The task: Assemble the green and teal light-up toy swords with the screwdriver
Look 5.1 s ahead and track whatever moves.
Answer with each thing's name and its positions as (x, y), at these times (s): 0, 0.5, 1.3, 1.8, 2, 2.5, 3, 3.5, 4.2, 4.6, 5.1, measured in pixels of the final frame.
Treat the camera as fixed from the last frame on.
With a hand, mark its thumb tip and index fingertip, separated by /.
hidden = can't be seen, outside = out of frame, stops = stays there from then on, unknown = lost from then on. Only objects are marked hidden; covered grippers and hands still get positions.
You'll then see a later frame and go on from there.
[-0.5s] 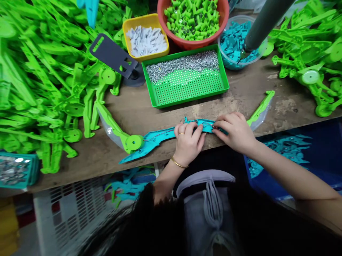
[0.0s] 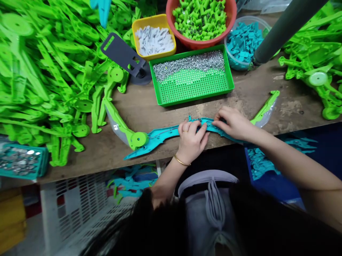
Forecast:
teal toy sword body with green folding blades: (193, 127) (193, 127) (194, 128) (195, 128) (195, 129) (197, 130) (199, 129) (197, 132) (192, 133) (189, 133) (187, 133)
left hand: (207, 133)/(207, 125) (208, 133)/(207, 125) (224, 134)/(218, 124) (225, 129)/(222, 130) (228, 126)/(226, 128) (234, 125)/(238, 124) (212, 121)/(219, 126) (211, 124)/(217, 127) (207, 128)/(210, 126) (204, 129)/(203, 129) (203, 127)/(202, 128)
right hand: (213, 122)/(217, 124) (225, 128)/(226, 129) (229, 130)/(229, 128) (230, 129)/(228, 129) (230, 129)/(228, 129) (231, 129)/(227, 127) (229, 132)/(227, 131) (226, 128)/(223, 126) (220, 132)/(219, 127) (214, 131)/(211, 128) (209, 131)/(208, 128)

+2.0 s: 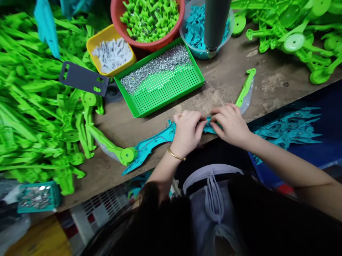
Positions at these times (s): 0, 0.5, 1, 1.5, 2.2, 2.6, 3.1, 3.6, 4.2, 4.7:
teal toy sword body with green folding blades: (175, 132) (176, 133) (180, 131) (179, 134) (175, 136) (172, 137) stops
left hand: (206, 121)/(205, 123) (211, 119)/(215, 117) (191, 120)/(201, 122) (191, 123)/(200, 124) (188, 128)/(192, 125) (185, 130)/(185, 129) (183, 128)/(184, 129) stops
right hand: (211, 123)/(211, 123) (213, 123)/(210, 121) (211, 126)/(211, 125) (206, 124)/(205, 121) (202, 128)/(202, 123) (196, 130)/(193, 126) (190, 130)/(190, 127) (190, 129)/(191, 126) (188, 124)/(191, 123) (189, 126)/(185, 123)

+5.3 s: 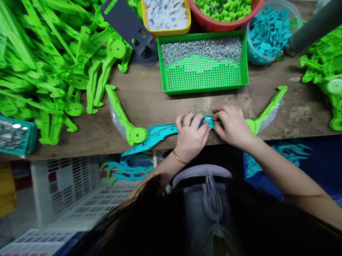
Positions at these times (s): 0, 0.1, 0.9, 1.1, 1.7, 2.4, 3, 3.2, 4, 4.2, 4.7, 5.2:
left hand: (209, 129)/(209, 125) (209, 129)/(209, 124) (209, 128)/(210, 123) (209, 128)/(210, 123) (209, 129)/(211, 122) (208, 130)/(211, 122) (194, 133)/(194, 130) (200, 136)/(196, 132) (208, 126)/(209, 124) stops
right hand: (216, 122)/(213, 121) (215, 122)/(213, 121) (215, 120)/(215, 119) (216, 118)/(213, 118) (216, 120)/(217, 119) (215, 119)/(214, 118) (216, 128)/(214, 122) (211, 128)/(208, 125) (217, 120)/(214, 119) stops

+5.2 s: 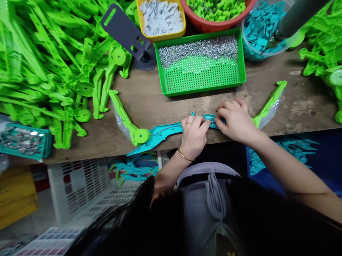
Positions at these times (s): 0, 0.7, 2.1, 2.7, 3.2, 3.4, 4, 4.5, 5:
left hand: (207, 125)/(210, 123) (199, 128)/(203, 123) (175, 136)/(176, 131) (189, 135)/(189, 126) (190, 137)/(190, 125) (190, 137)/(190, 125) (189, 136)/(189, 125) (193, 141)/(196, 128) (190, 141)/(193, 130)
right hand: (217, 118)/(217, 121) (216, 123)/(216, 122) (192, 139)/(192, 132) (195, 126)/(188, 121) (208, 131)/(203, 128) (204, 136)/(204, 131) (205, 142)/(205, 133) (203, 141)/(205, 133) (213, 131)/(210, 124)

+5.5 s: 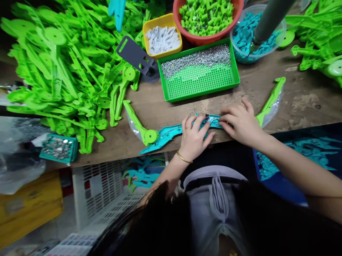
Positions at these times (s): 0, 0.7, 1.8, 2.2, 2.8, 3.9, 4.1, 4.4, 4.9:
left hand: (213, 132)/(210, 124) (212, 135)/(210, 125) (211, 133)/(211, 124) (211, 134)/(210, 124) (211, 134)/(210, 124) (210, 134)/(210, 124) (211, 133)/(210, 124) (210, 136)/(209, 124) (143, 136)/(142, 129)
right hand: (220, 123)/(219, 122) (207, 120)/(202, 118) (229, 124)/(229, 118) (229, 129)/(225, 119) (224, 129)/(223, 122) (219, 130)/(215, 119) (223, 130)/(222, 121) (244, 112)/(235, 108) (233, 131)/(236, 117)

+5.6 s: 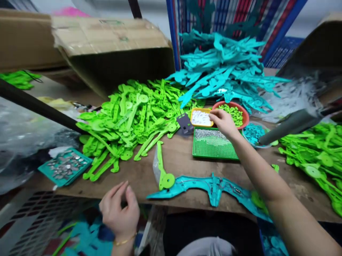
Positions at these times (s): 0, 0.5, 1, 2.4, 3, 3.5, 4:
teal sword shell half: (206, 80) (203, 75) (162, 83) (177, 102) (135, 162) (191, 202) (209, 218)
small green peg with spring: hidden hidden (224, 115) (193, 165) (214, 209) (242, 254) hidden
small green peg with spring: hidden hidden hidden hidden hidden (223, 114) (187, 178)
left hand: (129, 189)/(128, 181) (136, 156)/(138, 152) (180, 143)/(179, 127) (186, 141)/(194, 136) unknown
right hand: (208, 115)/(209, 114) (183, 88)/(184, 93) (222, 117)/(221, 117) (194, 167)/(192, 168) (205, 199)/(204, 196) (223, 117)/(222, 117) (190, 179)/(186, 179)

